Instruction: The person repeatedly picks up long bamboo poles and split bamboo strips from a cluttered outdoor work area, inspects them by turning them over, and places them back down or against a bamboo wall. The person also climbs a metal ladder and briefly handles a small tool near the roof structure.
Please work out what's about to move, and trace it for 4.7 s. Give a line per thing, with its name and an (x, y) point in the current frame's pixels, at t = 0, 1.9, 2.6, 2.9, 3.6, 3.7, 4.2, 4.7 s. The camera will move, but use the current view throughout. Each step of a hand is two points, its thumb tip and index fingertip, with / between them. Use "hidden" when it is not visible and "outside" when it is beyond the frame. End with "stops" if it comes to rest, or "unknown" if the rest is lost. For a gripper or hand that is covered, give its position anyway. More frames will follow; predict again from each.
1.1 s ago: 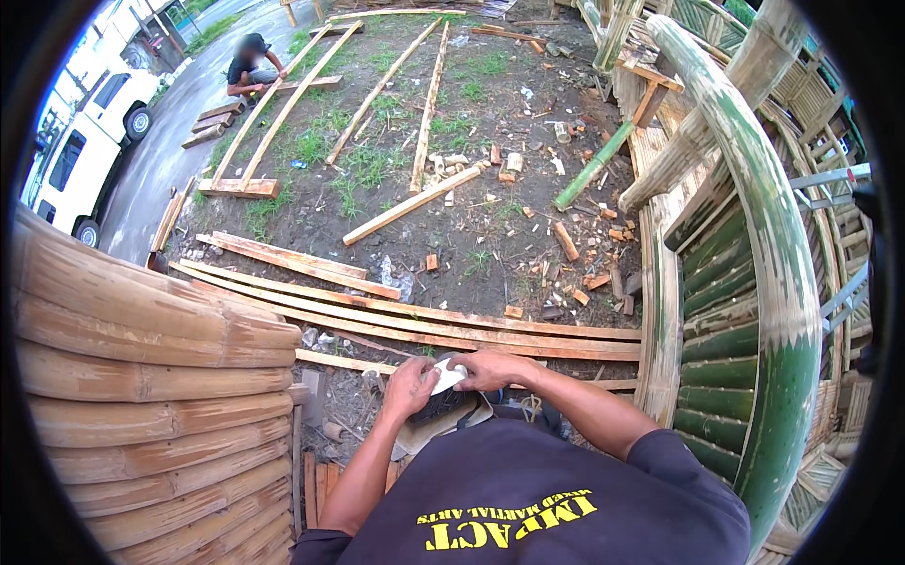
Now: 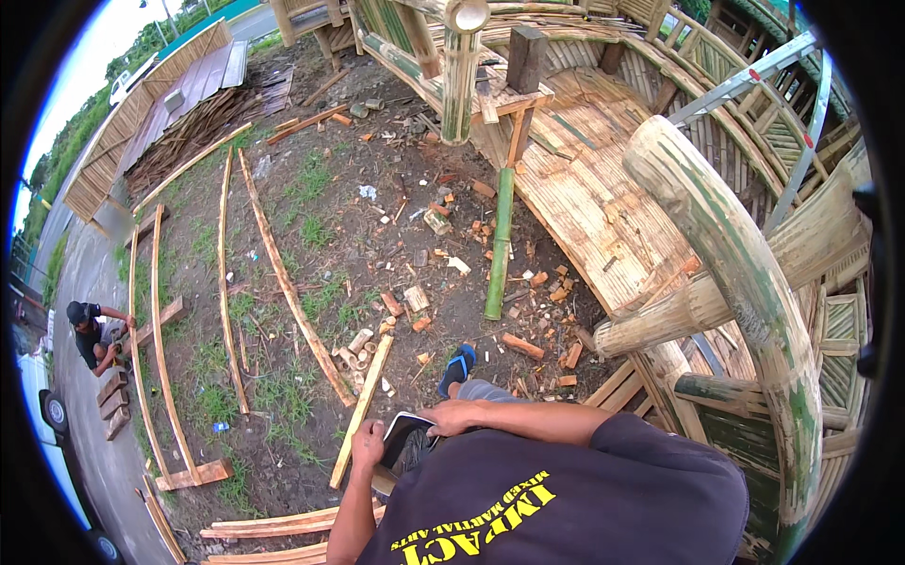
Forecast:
short green bamboo pole: (499, 243) (499, 243) (494, 252) (494, 255) (511, 221) (509, 205) (469, 204) (469, 204)
left hand: (379, 422)/(380, 423) (452, 159)/(451, 162) (484, 133)/(488, 145) (482, 128)/(489, 131) (486, 153)/(488, 159) (479, 157)/(479, 162) (442, 159)/(443, 164) (481, 173)/(483, 177)
right hand: (429, 436)/(417, 414) (485, 166)/(491, 175) (502, 182)/(504, 180) (503, 187)/(503, 182) (526, 163)/(535, 171) (526, 155)/(535, 165) (513, 211)/(513, 218) (520, 242)/(525, 251)

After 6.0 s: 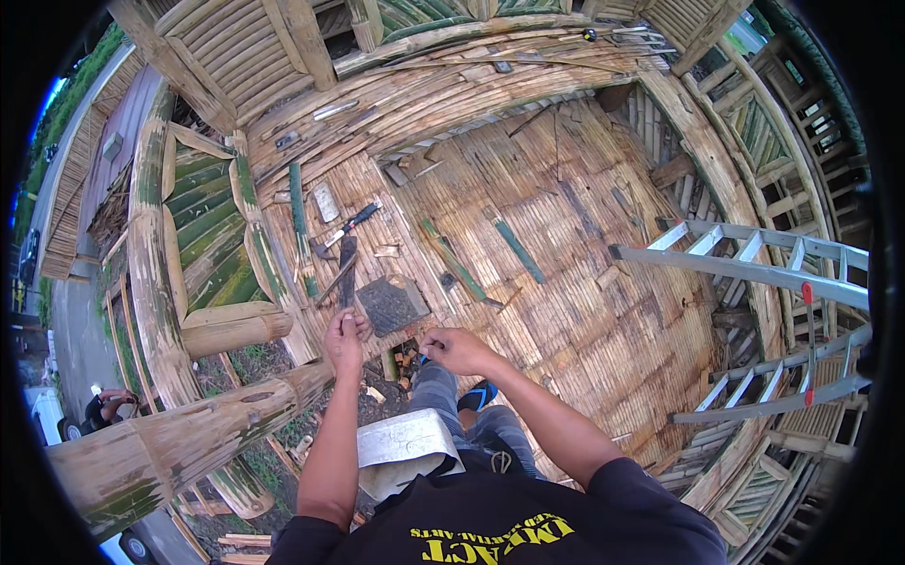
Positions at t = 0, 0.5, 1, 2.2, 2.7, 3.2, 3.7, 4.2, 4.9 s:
claw hammer with black-taped handle: (344, 230) (344, 230) (354, 219) (702, 238) (708, 166) (750, 203) (753, 227) (770, 278) (804, 315)
left hand: (350, 316)/(355, 310) (339, 269)/(339, 261) (343, 248)/(343, 244) (725, 230)/(716, 230) (726, 161)/(717, 163) (762, 191)/(760, 195) (766, 230)/(763, 234) (783, 279)/(779, 283) (783, 306)/(777, 309)
right hand: (424, 350)/(426, 347) (379, 279)/(380, 279) (389, 259)/(388, 261) (687, 230)/(683, 232) (707, 161)/(703, 169) (749, 189)/(747, 196) (753, 222)/(749, 230) (770, 277)/(767, 284) (806, 315)/(805, 324)

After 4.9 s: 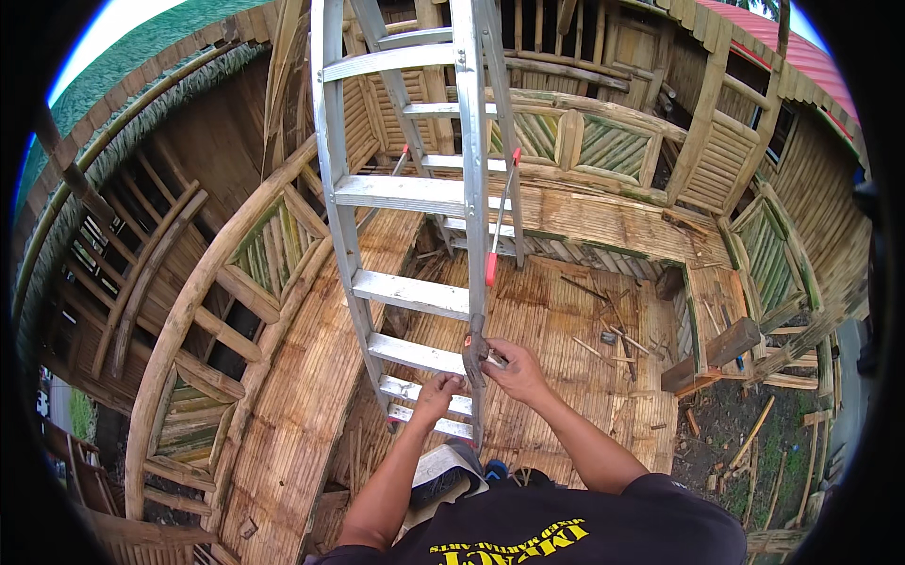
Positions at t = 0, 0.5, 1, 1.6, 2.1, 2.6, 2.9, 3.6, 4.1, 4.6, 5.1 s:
claw hammer with black-taped handle: (479, 362) (481, 335) (401, 277) (344, 186) (354, 198) (443, 330) (472, 368) (471, 341) (401, 228) (341, 68) (309, 15)
left hand: (457, 378)/(461, 380) (425, 340)/(432, 339) (331, 231)/(326, 225) (357, 199)/(354, 189) (356, 206)/(343, 198) (418, 316)/(406, 286) (420, 321)/(403, 288) (418, 317)/(401, 286) (353, 211)/(342, 198) (345, 97)/(345, 91) (360, 113)/(359, 105)
right hand: (480, 362)/(482, 344) (469, 346)/(467, 331) (373, 271)/(378, 280) (320, 184)/(326, 194) (331, 196)/(337, 204) (416, 329)/(418, 332) (446, 368)/(446, 370) (454, 340)/(451, 323) (378, 230)/(379, 214) (312, 68)/(328, 80) (296, 20)/(315, 11)

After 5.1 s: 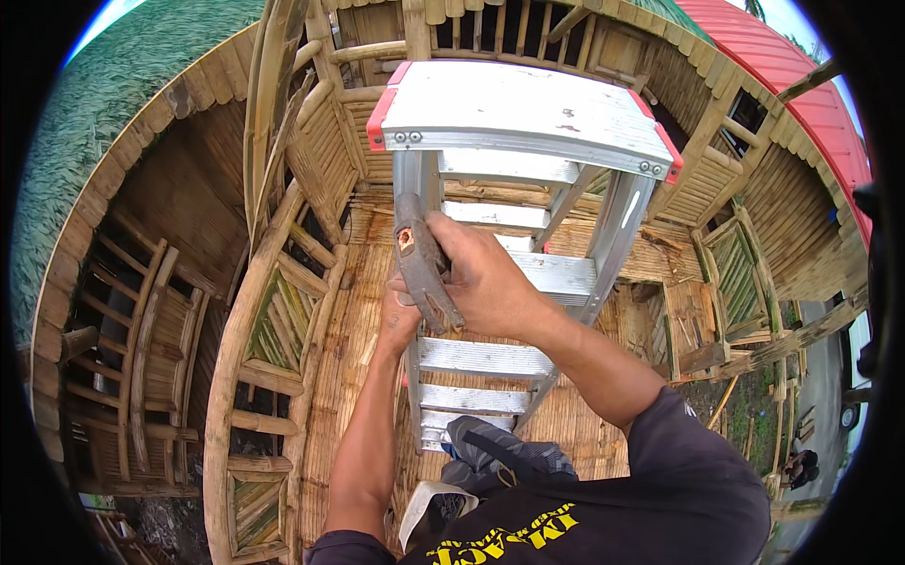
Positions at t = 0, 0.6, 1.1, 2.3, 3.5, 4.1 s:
claw hammer with black-taped handle: (423, 268) (445, 109) (424, 88) (448, 115) hidden outside
left hand: (439, 297)/(426, 270) (413, 183)/(413, 178) (412, 169)/(416, 178) (312, 113)/(318, 152) unknown
right hand: (407, 283)/(423, 248) (415, 101)/(418, 88) (411, 40)/(415, 52) (424, 79)/(435, 95) unknown

